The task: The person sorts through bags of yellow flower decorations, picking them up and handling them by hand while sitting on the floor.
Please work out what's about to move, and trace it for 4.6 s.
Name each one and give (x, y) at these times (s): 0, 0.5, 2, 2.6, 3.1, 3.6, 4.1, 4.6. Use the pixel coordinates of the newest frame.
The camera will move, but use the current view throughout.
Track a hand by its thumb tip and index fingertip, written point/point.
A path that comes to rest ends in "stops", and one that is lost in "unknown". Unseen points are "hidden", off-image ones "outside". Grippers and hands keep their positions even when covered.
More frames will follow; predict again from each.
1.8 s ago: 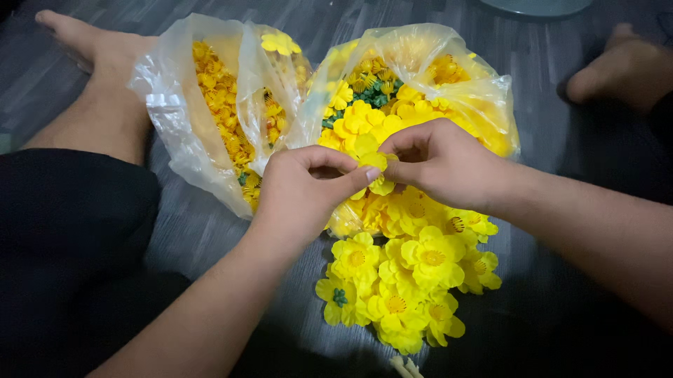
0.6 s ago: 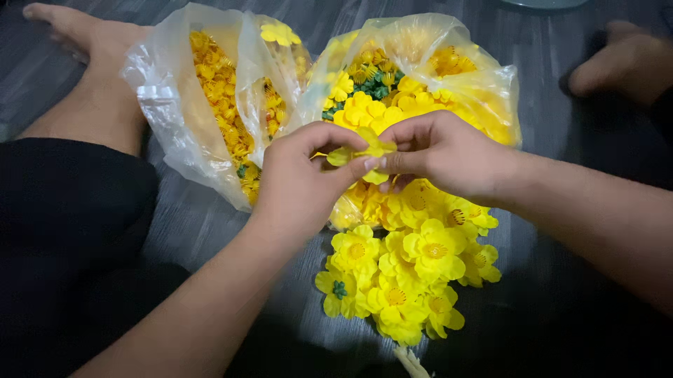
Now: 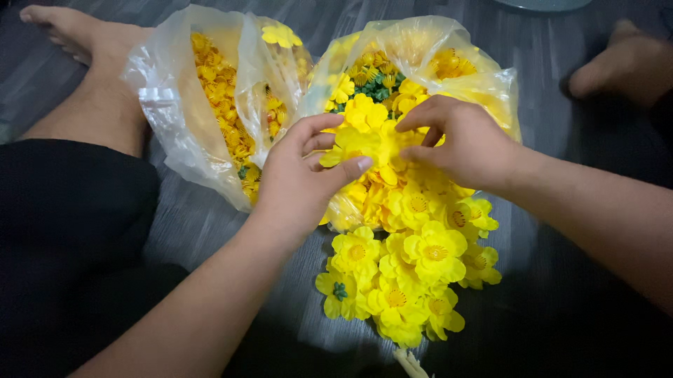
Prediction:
yellow artificial flower: (355, 151) (327, 137) (343, 136) (334, 127) (323, 125) (343, 141) (372, 156) (369, 149)
yellow fabric petal layer: (397, 147) (386, 153) (383, 147) (385, 144) (365, 126) (393, 134) hidden hidden
left hand: (361, 163)/(333, 120) (338, 134)/(324, 118) (375, 165)/(343, 123) (356, 159)/(326, 114) (342, 146)/(328, 112) (348, 136)/(347, 135) (372, 173)/(372, 150) (358, 170)/(372, 145)
right hand: (413, 153)/(398, 129) (397, 171)/(391, 125) (379, 151)/(383, 161) (377, 153)/(384, 155) (402, 135)/(386, 86) (382, 136)/(443, 138) (381, 139)/(400, 150) (384, 138)/(399, 158)

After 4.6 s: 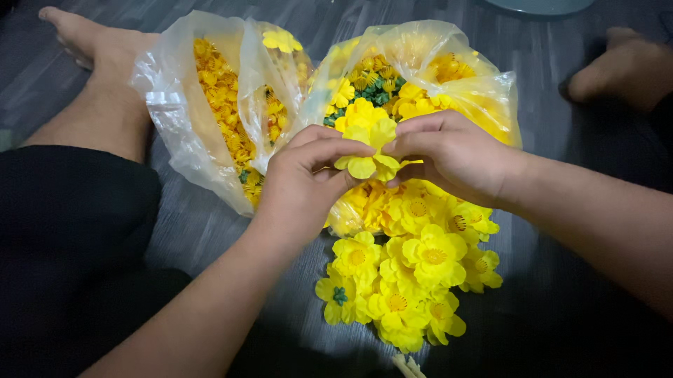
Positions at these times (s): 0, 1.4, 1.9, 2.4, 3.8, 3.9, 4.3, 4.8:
yellow artificial flower: (368, 154) (369, 159) (370, 162) (363, 162) (358, 153) (351, 152) (347, 150) (343, 156)
left hand: (357, 176)/(371, 151) (375, 174)/(368, 155) (375, 175)/(369, 159) (369, 165)/(354, 131) (360, 164)/(349, 129) (352, 161)/(344, 130) (340, 151)/(335, 136) (333, 155)/(329, 143)
right hand: (383, 143)/(398, 163) (391, 160)/(381, 173) (387, 168)/(383, 181) (409, 143)/(392, 114) (367, 151)/(349, 138) (363, 145)/(347, 139) (364, 142)/(354, 134) (365, 146)/(353, 140)

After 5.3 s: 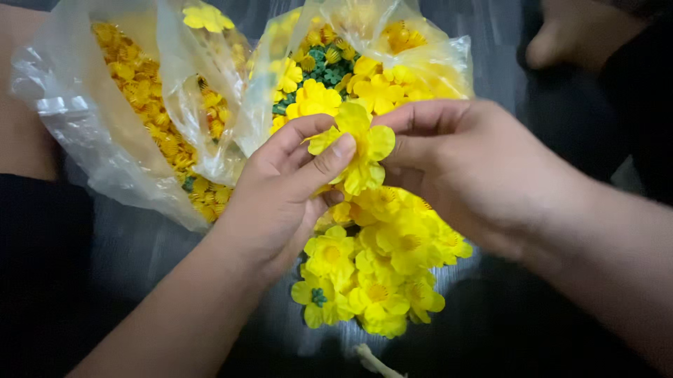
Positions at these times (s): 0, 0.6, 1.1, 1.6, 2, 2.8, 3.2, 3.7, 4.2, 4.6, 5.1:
yellow artificial flower: (355, 147) (372, 136) (387, 143) (385, 150) (362, 159) (360, 160) (364, 163) (366, 169) (388, 184) (363, 168) (361, 187)
green plastic calyx: hidden hidden hidden hidden (377, 162) (369, 157) hidden hidden hidden (369, 160) (368, 181)
left hand: (347, 142)/(338, 121) (370, 134)/(351, 91) (372, 150)/(376, 136) (369, 155)/(370, 161) (345, 146)/(348, 179) (344, 139)/(343, 180) (350, 146)/(342, 177) (353, 158)/(348, 183) (375, 176)/(359, 190) (354, 160)/(361, 180) (349, 176)/(358, 208)
right hand: (377, 148)/(377, 135) (394, 138)/(390, 127) (406, 145)/(403, 137) (405, 145)/(398, 144) (375, 181)/(379, 153) (374, 166)/(366, 162) (372, 165)/(370, 182) (376, 166)/(404, 202) (393, 192)/(430, 205) (375, 172)/(405, 200) (372, 189)/(414, 229)

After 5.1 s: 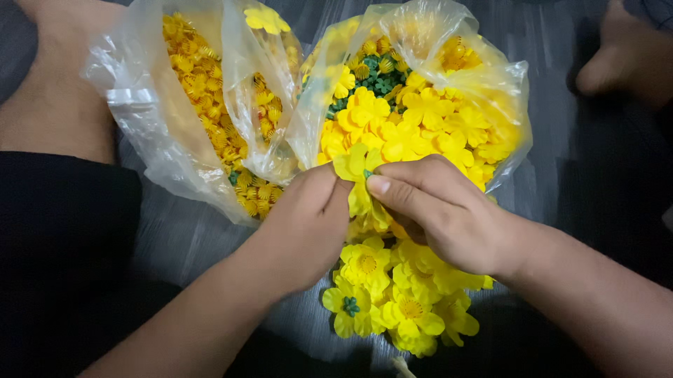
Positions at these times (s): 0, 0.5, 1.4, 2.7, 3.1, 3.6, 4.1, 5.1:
yellow artificial flower: (362, 181) (364, 237) (314, 270) stops
yellow plastic stamen: hidden hidden hidden (317, 136) (326, 149) (345, 147) (350, 134) (339, 128)
green plastic calyx: hidden hidden hidden hidden hidden hidden (396, 122) (355, 126)
left hand: (350, 170)/(358, 202) (363, 224)/(317, 237) (260, 198)/(267, 186) (327, 150)/(329, 129) (344, 162)/(345, 145) (359, 156)/(358, 144) (361, 137)/(357, 125) (348, 137)/(338, 126)
right hand: (371, 182)/(409, 221) (397, 145)/(427, 190) (419, 107)/(434, 160) (387, 121)/(377, 102) (382, 130)/(383, 100) (384, 115)/(384, 97) (388, 102)/(407, 118) (357, 141)/(352, 117)

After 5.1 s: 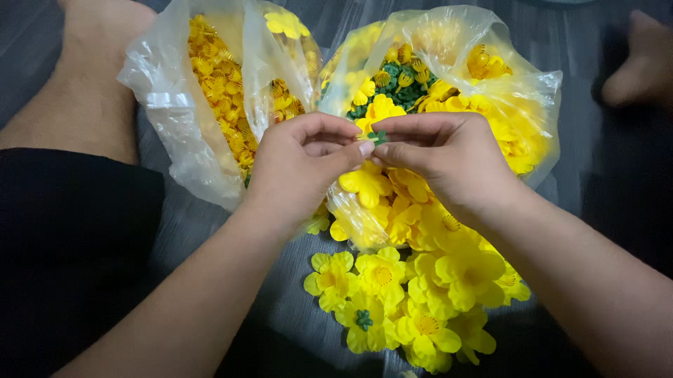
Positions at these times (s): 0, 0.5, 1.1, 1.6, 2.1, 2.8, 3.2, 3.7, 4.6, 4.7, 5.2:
yellow plastic stamen: (362, 139) (360, 139) (357, 136) (360, 138) (346, 127) (347, 130) (349, 131) (348, 133) (353, 134) stops
green plastic calyx: (377, 136) (373, 132) (371, 133) (375, 132) (478, 120) hidden hidden hidden hidden hidden hidden
yellow fabric petal layer: hidden hidden hidden hidden hidden (445, 122) (438, 114) (452, 117) (448, 136) (427, 147) (427, 147)
left hand: (370, 147)/(361, 136) (370, 142)/(362, 145) (367, 139)/(358, 143) (369, 146)/(360, 137) (347, 129)/(349, 126) (348, 131)/(352, 129) (349, 133)/(353, 131) (349, 136)/(354, 132) (351, 137)/(358, 135) stops
right hand: (379, 151)/(375, 127) (382, 139)/(375, 124) (380, 147)/(376, 124) (384, 143)/(375, 126) (466, 81)/(459, 105) (421, 154)/(435, 122) (460, 118)/(467, 125) (487, 108)/(485, 99) (472, 117)/(466, 125) (469, 108)/(473, 119) (467, 141)/(502, 141)

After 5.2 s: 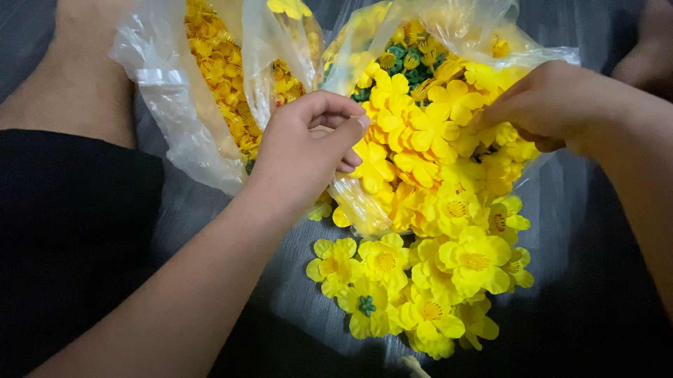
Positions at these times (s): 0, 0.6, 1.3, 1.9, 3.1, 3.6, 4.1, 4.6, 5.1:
small yellow fabric petal layer: (484, 130) (419, 124) (394, 125) (388, 138) (373, 138) (379, 138) (380, 143) (383, 142) (372, 124)
left hand: (360, 119)/(365, 117) (375, 115)/(377, 107) (380, 126)/(374, 127) (396, 150)/(380, 146) (383, 139)/(373, 124) (388, 141)/(372, 121) (393, 143)/(380, 131) (388, 152)/(381, 141) (379, 126)/(366, 122)
right hand: (474, 123)/(510, 122) (435, 122)/(444, 120) (412, 120)/(399, 97) (393, 144)/(398, 155) (438, 137)/(441, 106) (434, 131)/(459, 111) (437, 139)/(447, 116) (433, 125)/(434, 132) (416, 122)/(419, 138)

